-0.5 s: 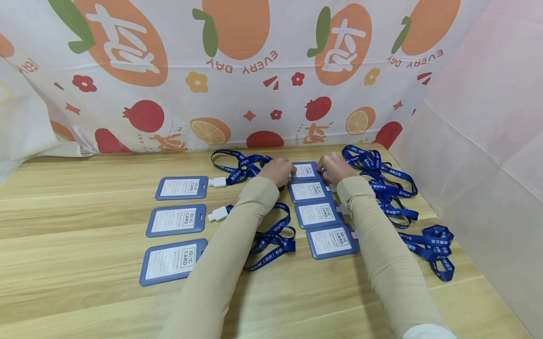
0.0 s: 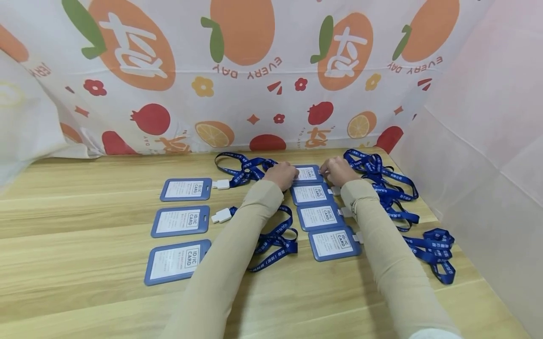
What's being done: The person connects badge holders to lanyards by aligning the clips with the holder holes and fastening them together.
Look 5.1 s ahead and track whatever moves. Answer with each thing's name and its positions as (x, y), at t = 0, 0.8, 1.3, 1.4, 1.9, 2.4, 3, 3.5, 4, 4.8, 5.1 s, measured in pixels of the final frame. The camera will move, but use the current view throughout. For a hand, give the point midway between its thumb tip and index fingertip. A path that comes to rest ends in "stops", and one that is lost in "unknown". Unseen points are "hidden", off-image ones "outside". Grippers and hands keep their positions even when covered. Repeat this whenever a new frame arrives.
left hand: (280, 177) (281, 177) (281, 177) (282, 177) (283, 173) (273, 167) (244, 165) (222, 178) (200, 191) (184, 217) (183, 221)
right hand: (309, 173) (310, 173) (310, 173) (310, 173) (308, 171) (309, 161) (307, 166) (305, 172) (299, 178) (280, 188) (272, 194)

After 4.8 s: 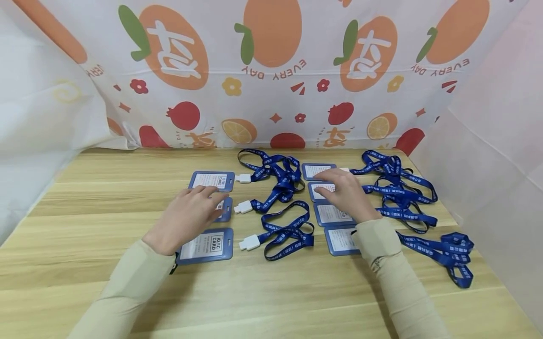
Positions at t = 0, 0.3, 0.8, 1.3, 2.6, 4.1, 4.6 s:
left hand: (211, 205) (210, 209) (211, 218) (211, 228) (208, 249) stops
right hand: (300, 184) (291, 189) (281, 197) (265, 207) (240, 237) (229, 244) (230, 244)

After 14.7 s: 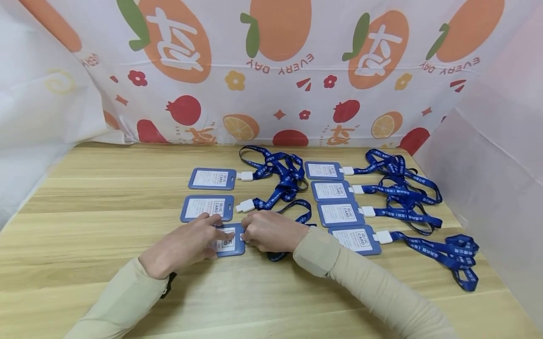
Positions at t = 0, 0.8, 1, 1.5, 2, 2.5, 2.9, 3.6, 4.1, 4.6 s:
blue lanyard with white clip: (292, 225) (292, 224) (292, 224) (292, 225) (292, 225) (290, 230) (282, 239) stops
left hand: (210, 251) (209, 251) (209, 252) (208, 253) (208, 251) (208, 242) (206, 236) (204, 226) (202, 223) (202, 220)
right hand: (230, 244) (230, 243) (231, 245) (231, 244) (231, 244) (230, 237) (230, 231) (229, 220) (229, 215) (230, 212)

